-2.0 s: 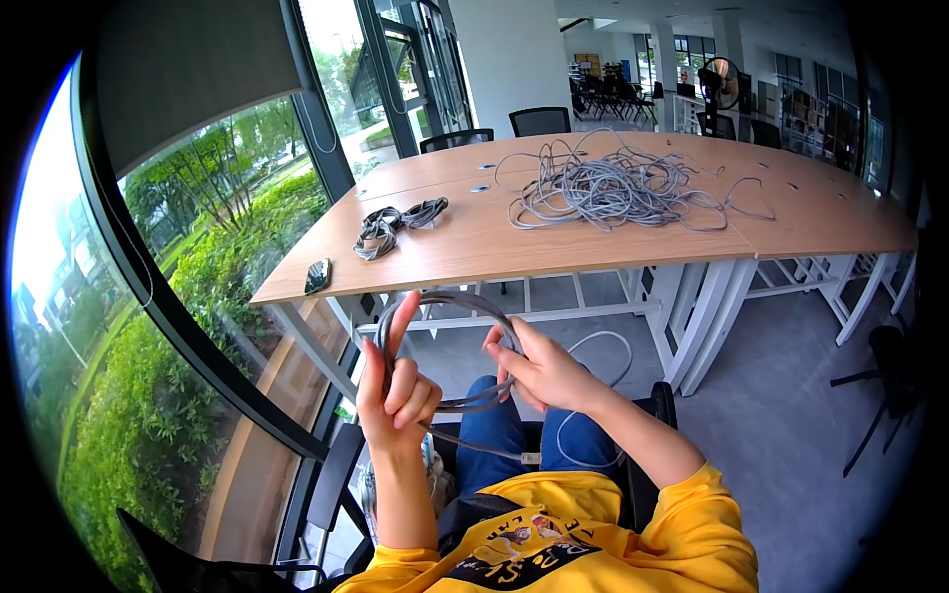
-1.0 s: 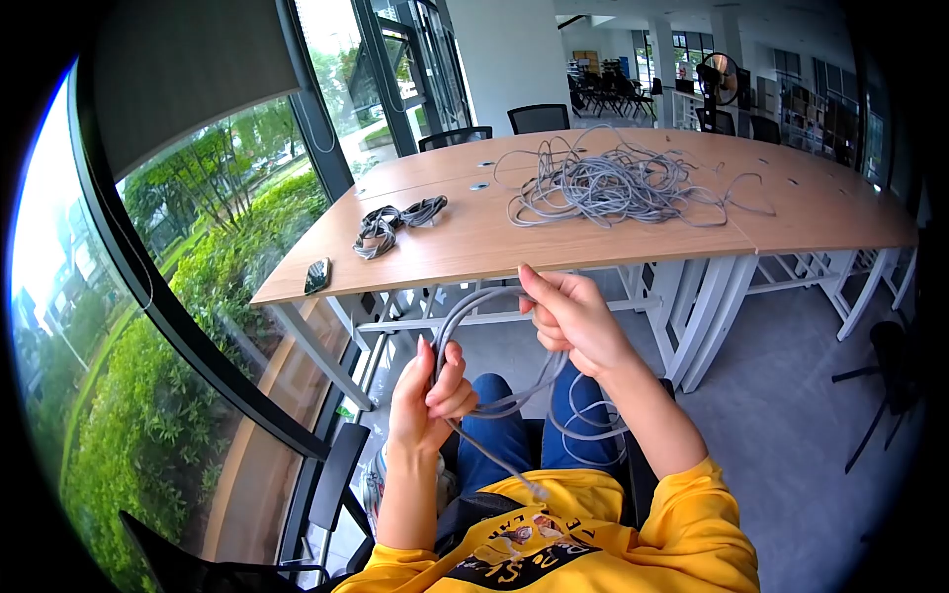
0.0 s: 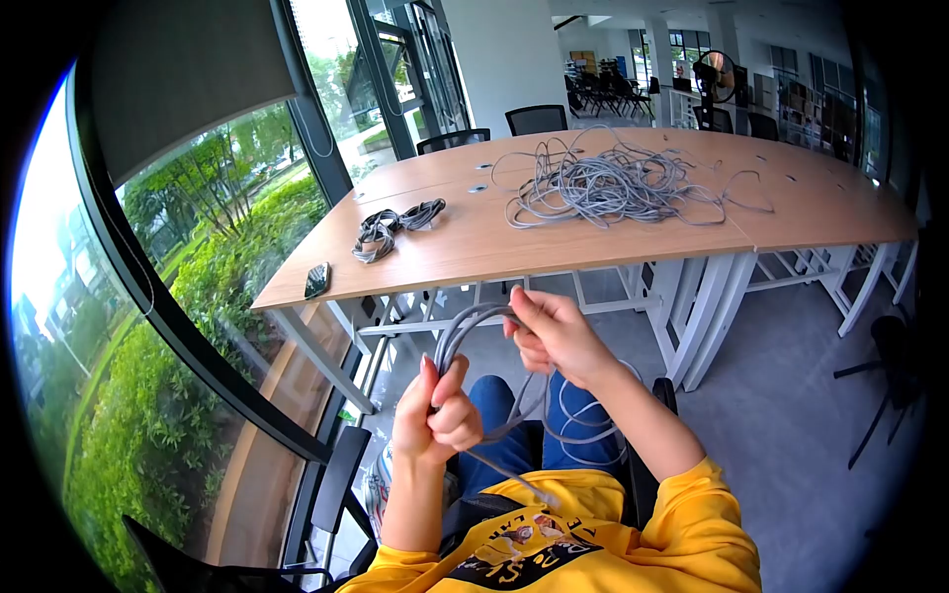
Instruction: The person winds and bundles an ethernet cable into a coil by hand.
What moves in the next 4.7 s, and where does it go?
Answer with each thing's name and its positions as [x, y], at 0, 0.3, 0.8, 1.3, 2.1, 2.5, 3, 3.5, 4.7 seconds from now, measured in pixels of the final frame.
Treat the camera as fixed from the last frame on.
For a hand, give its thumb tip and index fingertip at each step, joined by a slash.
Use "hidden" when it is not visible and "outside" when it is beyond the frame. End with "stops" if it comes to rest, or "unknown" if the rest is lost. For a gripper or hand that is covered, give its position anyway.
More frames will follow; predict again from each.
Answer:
grey ethernet cable coil: [492, 366] [444, 356] [377, 345] [410, 328] [468, 360] [483, 370] [494, 371] [489, 370] [487, 364]
left hand: [416, 356]/[439, 397] [375, 355]/[418, 306] [304, 340]/[319, 294] [409, 326]/[432, 348] [420, 337]/[436, 360] [432, 345]/[440, 378] [418, 341]/[441, 377] [416, 339]/[426, 389] [419, 348]/[426, 395]
right hand: [519, 291]/[512, 335] [500, 325]/[480, 343] [530, 355]/[542, 346] [498, 385]/[509, 377] [506, 329]/[509, 323] [481, 315]/[502, 295] [486, 314]/[509, 324] [489, 312]/[477, 315] [504, 309]/[523, 337]

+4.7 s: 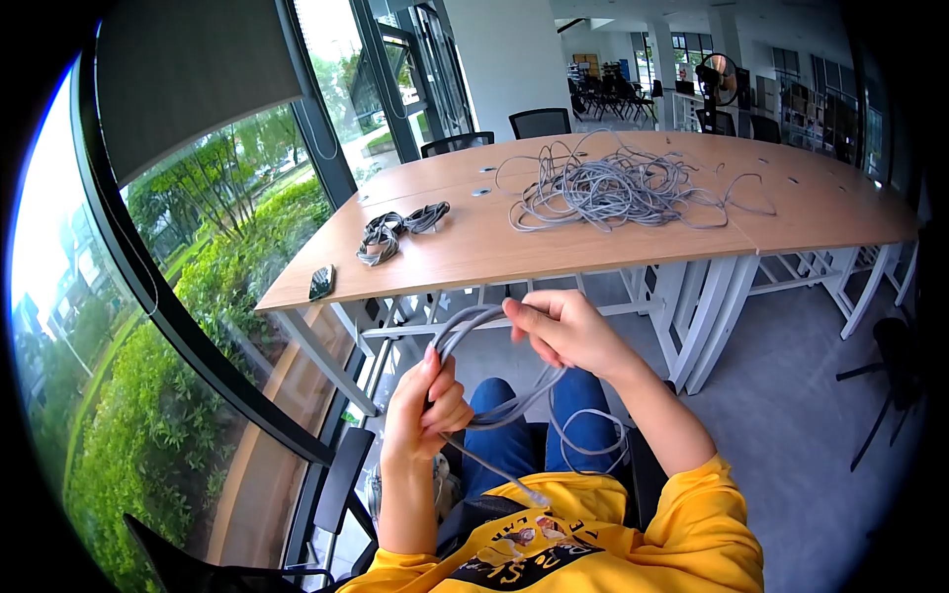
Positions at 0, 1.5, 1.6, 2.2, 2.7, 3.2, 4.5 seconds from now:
grey ethernet cable coil: [492, 366] [495, 353] [487, 350] [491, 356] [510, 385] [489, 377] [446, 350]
left hand: [425, 350]/[432, 396] [412, 342]/[429, 387] [409, 340]/[423, 386] [412, 347]/[420, 397] [458, 382]/[449, 425] [411, 376]/[482, 344] [395, 325]/[411, 356]
right hand: [510, 311]/[528, 339] [482, 429]/[514, 408] [480, 423]/[508, 402] [477, 434]/[493, 412] [513, 347]/[521, 349] [540, 309]/[515, 327] [515, 363]/[506, 363]

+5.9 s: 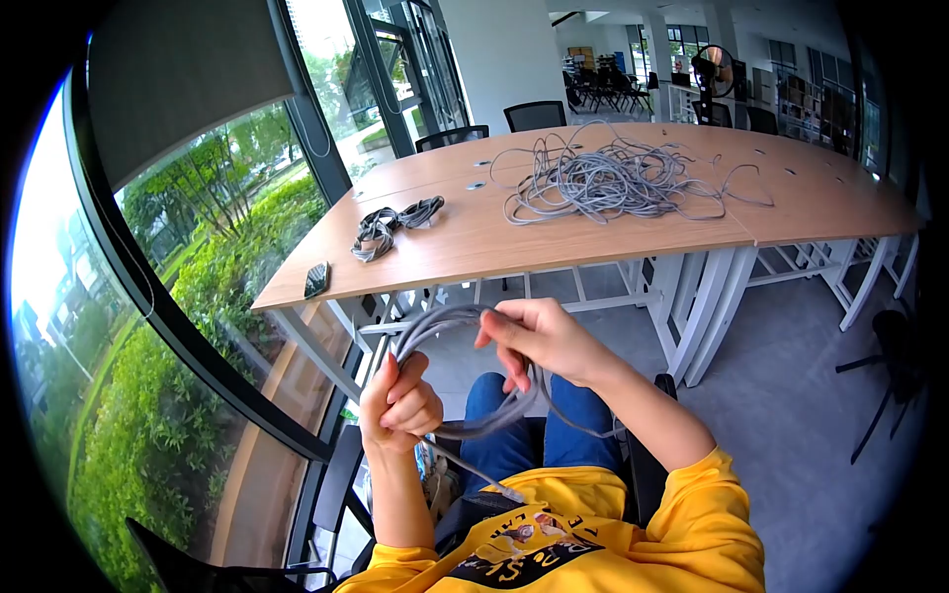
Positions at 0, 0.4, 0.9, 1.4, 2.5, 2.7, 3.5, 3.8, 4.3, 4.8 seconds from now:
grey ethernet cable coil: [464, 371] [487, 349] [496, 366] [487, 377] [472, 384] [474, 383] [352, 367] [350, 362] [379, 354] [423, 350]
left hand: [373, 349]/[392, 398] [417, 333]/[434, 386] [422, 352]/[441, 405] [408, 360]/[433, 410] [399, 366]/[425, 404] [398, 366]/[429, 400] [283, 381]/[287, 330] [306, 370]/[334, 354] [387, 336]/[414, 370] [461, 349]/[474, 368]
right hand: [487, 315]/[491, 346] [509, 289]/[522, 331] [538, 296]/[539, 339] [535, 306]/[518, 341] [500, 326]/[486, 341] [501, 319]/[488, 342] [529, 372]/[542, 372] [514, 340]/[531, 336] [474, 407]/[482, 394] [479, 393]/[479, 374]

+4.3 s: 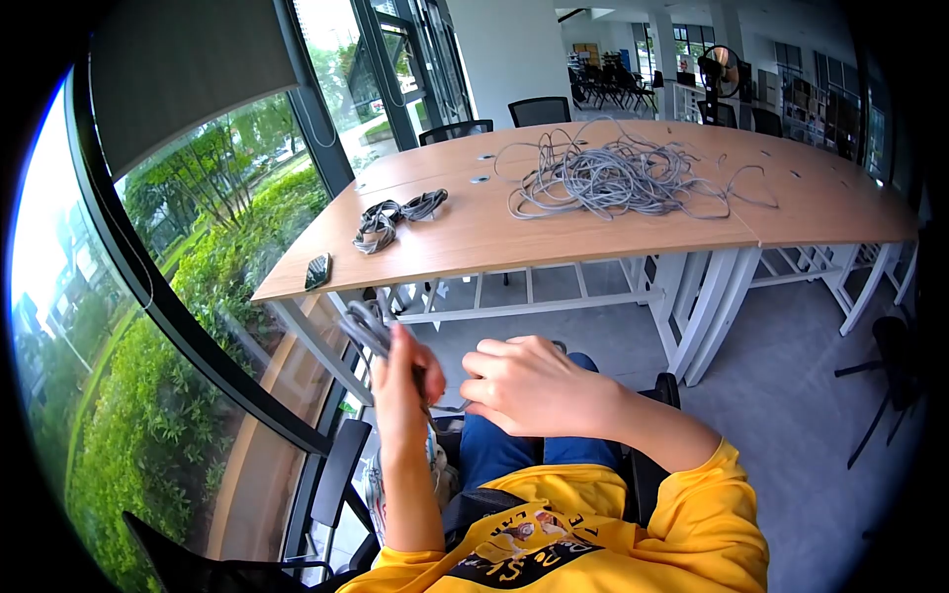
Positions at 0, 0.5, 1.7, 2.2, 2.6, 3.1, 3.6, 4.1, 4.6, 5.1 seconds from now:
grey ethernet cable coil: [383, 348] [427, 345] [477, 371] [481, 364] [479, 367] [477, 379] [485, 380] [478, 379] stops
left hand: [391, 329]/[418, 365] [466, 344]/[479, 363] [394, 343]/[417, 399] [389, 341]/[420, 397] [403, 343]/[418, 395] [405, 346]/[415, 402] [414, 351]/[432, 408] [388, 345]/[412, 400] [394, 343]/[418, 401] [385, 338]/[417, 399]
right hand: [478, 403]/[487, 390] [483, 389]/[484, 370] [483, 290]/[500, 285] [484, 297]/[515, 331] [483, 298]/[495, 331] [477, 336]/[469, 305] [480, 343]/[494, 322] [471, 325]/[487, 337] [473, 353]/[466, 307] [469, 352]/[476, 306]

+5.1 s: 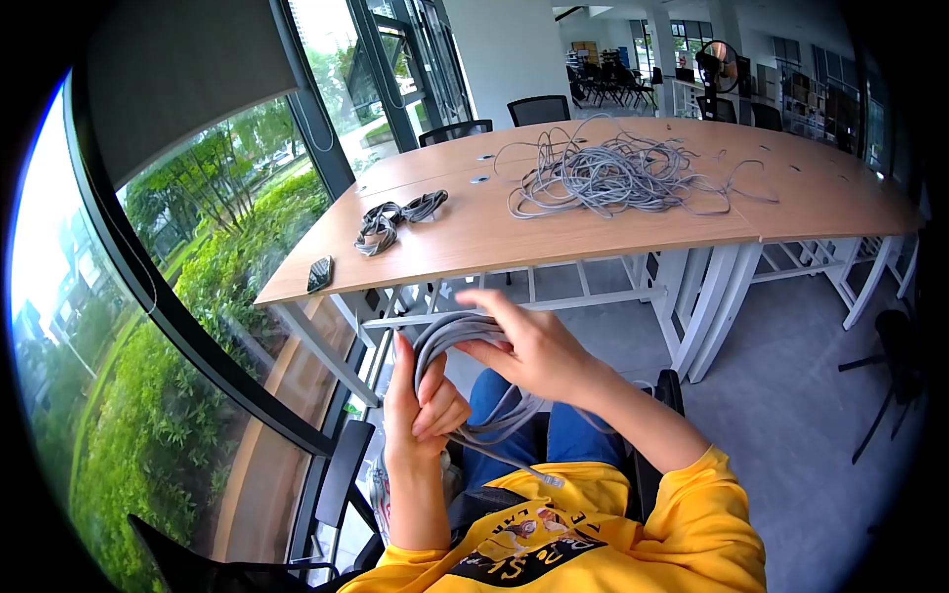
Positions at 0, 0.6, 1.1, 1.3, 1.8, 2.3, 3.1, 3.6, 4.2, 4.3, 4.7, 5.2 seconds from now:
grey ethernet cable coil: [474, 375] [478, 353] [481, 347] [493, 349] [513, 356] [454, 352] [412, 333] [379, 333] [477, 370] [476, 370] [428, 358] [387, 316]
left hand: [383, 338]/[415, 398] [393, 332]/[425, 387] [419, 329]/[458, 377] [412, 340]/[460, 393] [501, 405]/[521, 410] [378, 363]/[415, 305] [454, 329]/[478, 361] [391, 324]/[410, 363] [435, 348]/[460, 384] [431, 349]/[457, 386] [355, 339]/[374, 379] [336, 327]/[377, 348]
right hand: [466, 351]/[473, 305] [496, 308]/[523, 342] [486, 327]/[521, 368] [512, 304]/[547, 339] [532, 300]/[551, 324] [508, 331]/[512, 344] [505, 399]/[503, 393] [507, 394]/[510, 385] [460, 367]/[472, 352] [458, 363]/[471, 347] [482, 319]/[500, 320] [490, 252]/[506, 238]

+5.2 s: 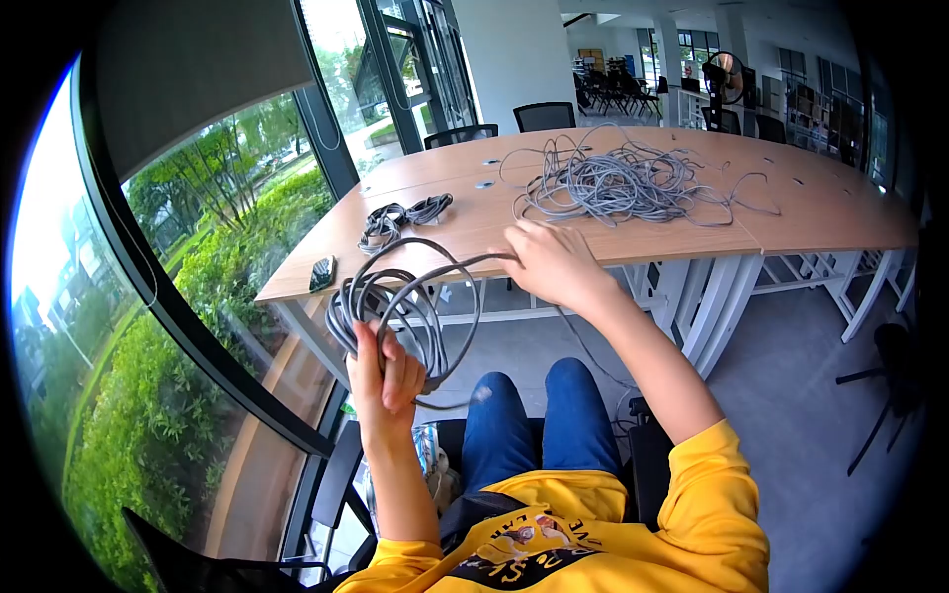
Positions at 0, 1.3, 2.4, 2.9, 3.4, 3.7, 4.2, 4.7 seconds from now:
grey ethernet cable coil: [394, 319] [494, 382] [501, 379] [505, 379] [506, 381] [504, 381] [510, 383] [525, 380]
left hand: [343, 328]/[384, 350] [389, 384]/[438, 435] [422, 346]/[437, 393] [428, 344]/[436, 394] [429, 358]/[444, 405] [432, 349]/[455, 398] [445, 353]/[463, 400] [474, 381]/[472, 423]
right hand: [498, 257]/[514, 244] [481, 351]/[516, 310] [492, 334]/[477, 300] [502, 312]/[504, 351] [501, 317]/[522, 362] [499, 323]/[525, 361] [508, 316]/[535, 360] [521, 323]/[559, 354]

